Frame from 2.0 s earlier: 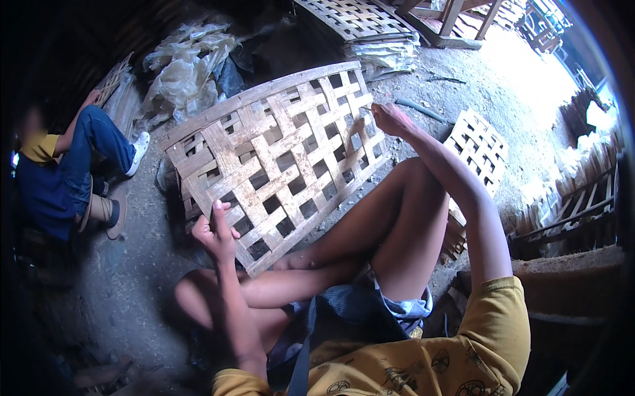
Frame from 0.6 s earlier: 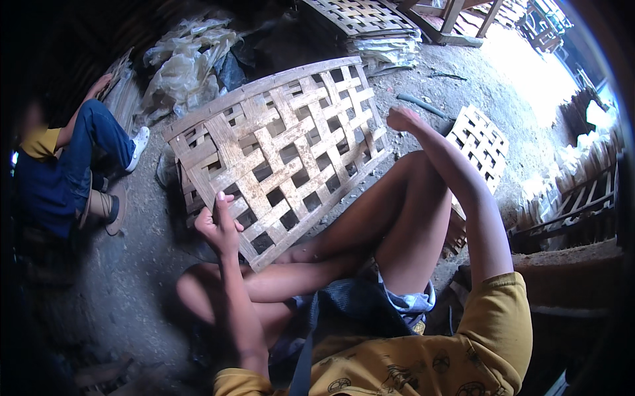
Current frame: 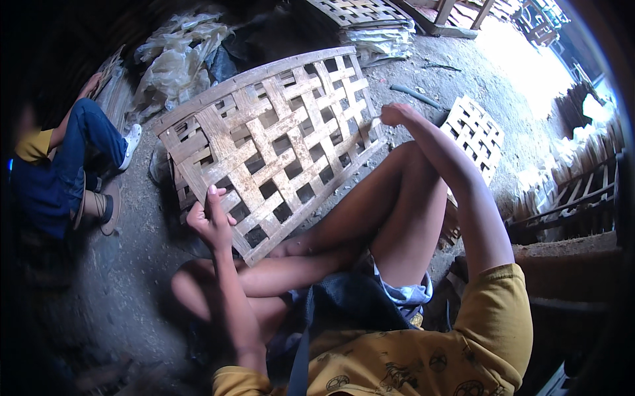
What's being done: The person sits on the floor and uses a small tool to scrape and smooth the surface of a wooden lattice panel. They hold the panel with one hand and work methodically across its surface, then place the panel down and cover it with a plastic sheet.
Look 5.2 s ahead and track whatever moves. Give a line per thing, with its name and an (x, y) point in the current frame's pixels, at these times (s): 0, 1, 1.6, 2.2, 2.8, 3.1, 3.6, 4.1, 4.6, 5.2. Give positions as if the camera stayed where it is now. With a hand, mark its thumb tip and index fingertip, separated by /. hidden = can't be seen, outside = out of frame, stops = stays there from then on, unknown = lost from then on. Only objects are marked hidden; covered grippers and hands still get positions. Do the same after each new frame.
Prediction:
woven wooden lattice panel: (276, 148) (264, 151) (264, 154) (266, 154) (263, 156) (265, 157) (264, 160) (260, 160) (261, 159) (273, 161)
small scraping tool: (376, 120) (360, 143) (361, 139) (370, 123) (356, 137) (347, 157) (367, 132) (357, 138) (346, 144) hidden
left hand: (210, 188)/(223, 192) (205, 191)/(217, 196) (207, 190)/(219, 196) (208, 188)/(220, 193) (205, 191)/(218, 196) (207, 189)/(218, 194) (210, 187)/(222, 193) (211, 190)/(222, 195) (211, 191)/(221, 197) (209, 183)/(214, 170)
right hand: (386, 119)/(388, 118) (364, 146)/(370, 149) (368, 145)/(376, 144) (384, 130)/(385, 126) (372, 137)/(369, 132) (355, 161)/(360, 160) (379, 138)/(380, 135) (368, 145)/(370, 144) (361, 145)/(362, 142) (372, 91)/(375, 92)

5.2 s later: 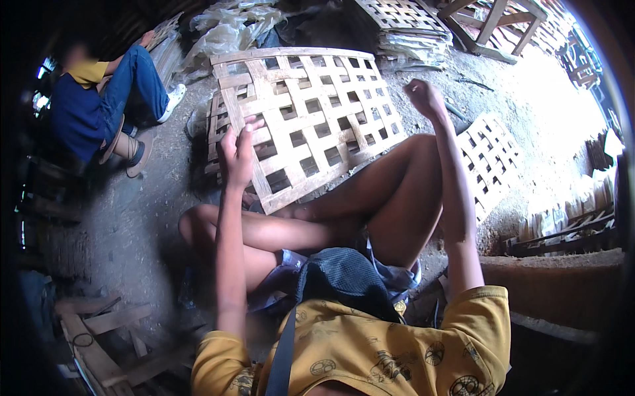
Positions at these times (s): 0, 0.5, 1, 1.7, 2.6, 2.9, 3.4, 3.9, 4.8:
woven wooden lattice panel: (306, 121) (328, 60) (360, 50) (403, 55) (429, 80) (429, 78) (347, 59) (432, 80) (378, 6)
left hand: (248, 124)/(255, 117) (340, 53)/(330, 46) outside (419, 13)/outside outside outside outside (375, 9)/(373, 13) (391, 135)/(380, 135)
right hand: (404, 87)/(407, 90) (453, 183)/(445, 187) (407, 243)/(416, 231) (423, 258)/(429, 245) (451, 281)/(459, 268) (439, 255)/(446, 242) (380, 213)/(383, 201) (375, 204)/(375, 194) (393, 201)/(392, 192)

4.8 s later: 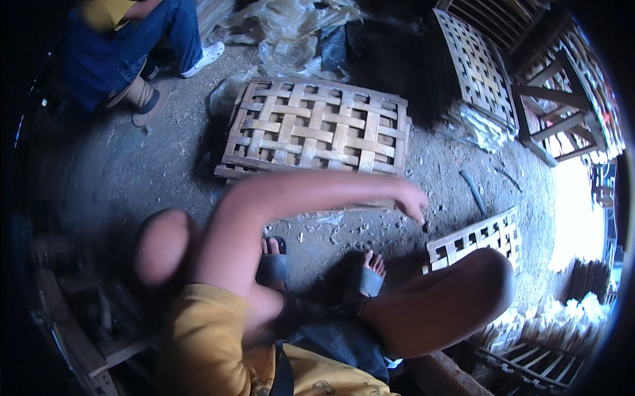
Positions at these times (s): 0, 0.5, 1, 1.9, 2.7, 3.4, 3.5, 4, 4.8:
clear plastic sheet: hidden (208, 193) (208, 193) hidden hidden (228, 205) (225, 200) (208, 184) (155, 151)
left hand: (419, 225)/(408, 214) (264, 223)/(278, 232) (263, 232)/(274, 227) (215, 143)/(215, 139) (203, 151)/(197, 152) (213, 166)/(212, 166) (213, 160)/(212, 160) (203, 151)/(202, 150) (100, 122)/(96, 125)
right hand: (388, 271)/(391, 263) (388, 261)/(390, 252) (435, 252)/(438, 243) (346, 110)/(346, 93) (354, 136)/(350, 120) (336, 193)/(325, 164) (339, 199)/(326, 174) (356, 196)/(336, 168) (344, 199)/(337, 181)

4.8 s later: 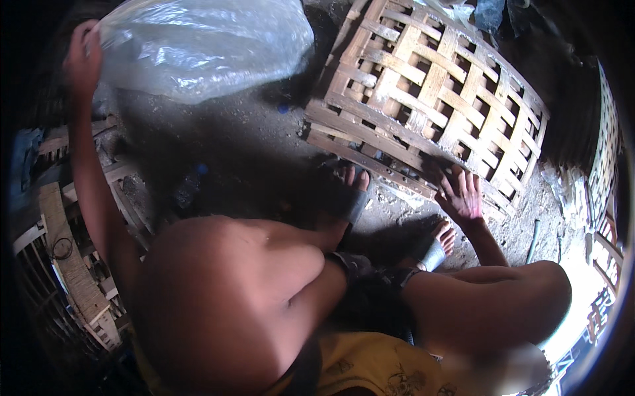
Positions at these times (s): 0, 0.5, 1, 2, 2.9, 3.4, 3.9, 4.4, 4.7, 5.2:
clear plastic sheet: (203, 45) outside (490, 56) (593, 153) (612, 167) (585, 152) (580, 134) (584, 149) (599, 146) (592, 147)
left hand: (109, 17)/(103, 22) outside (544, 87)/(563, 70) unknown
right hand: (435, 187)/(442, 168) (475, 183)/(492, 159) (570, 150)/(597, 96) unknown

